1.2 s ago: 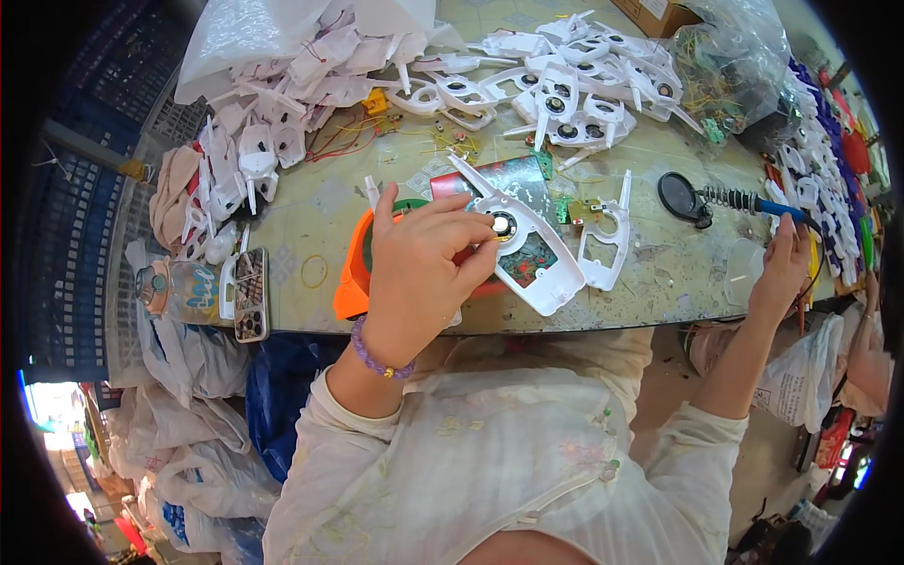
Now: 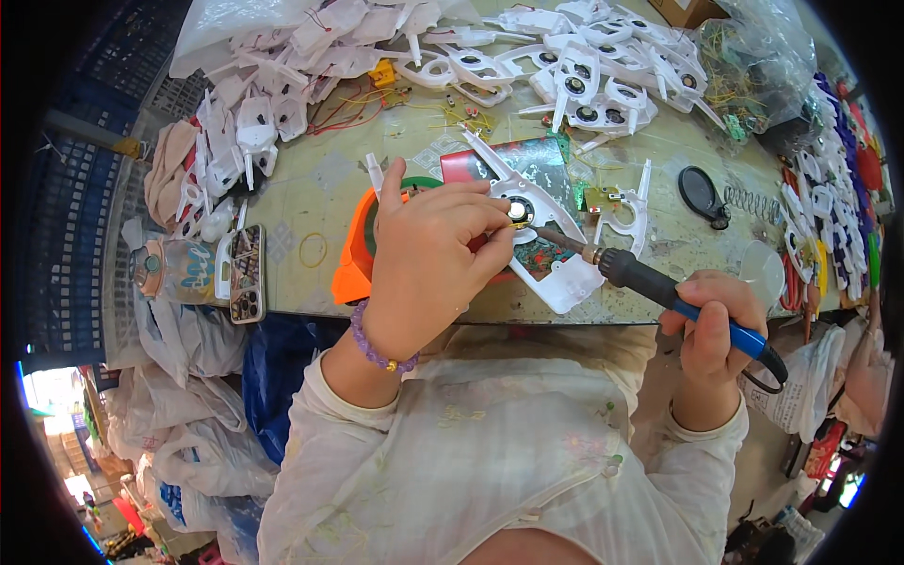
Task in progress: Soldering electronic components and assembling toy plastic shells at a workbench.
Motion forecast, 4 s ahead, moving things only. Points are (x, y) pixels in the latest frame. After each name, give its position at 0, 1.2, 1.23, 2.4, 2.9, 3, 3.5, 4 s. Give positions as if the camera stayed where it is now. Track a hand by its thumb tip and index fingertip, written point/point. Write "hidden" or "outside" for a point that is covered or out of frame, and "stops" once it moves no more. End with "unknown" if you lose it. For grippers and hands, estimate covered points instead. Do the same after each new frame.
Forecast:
blue and black soldering iron: (647, 281) (679, 286) (690, 282) (653, 305) (643, 304) (640, 300) (635, 306) (798, 278)
right hand: (703, 310)/(686, 291) (713, 342)/(708, 308) (731, 339)/(718, 303) (709, 351)/(692, 312) (668, 340)/(666, 312) (669, 339)/(667, 312) (654, 332)/(654, 316) (825, 328)/(811, 318)

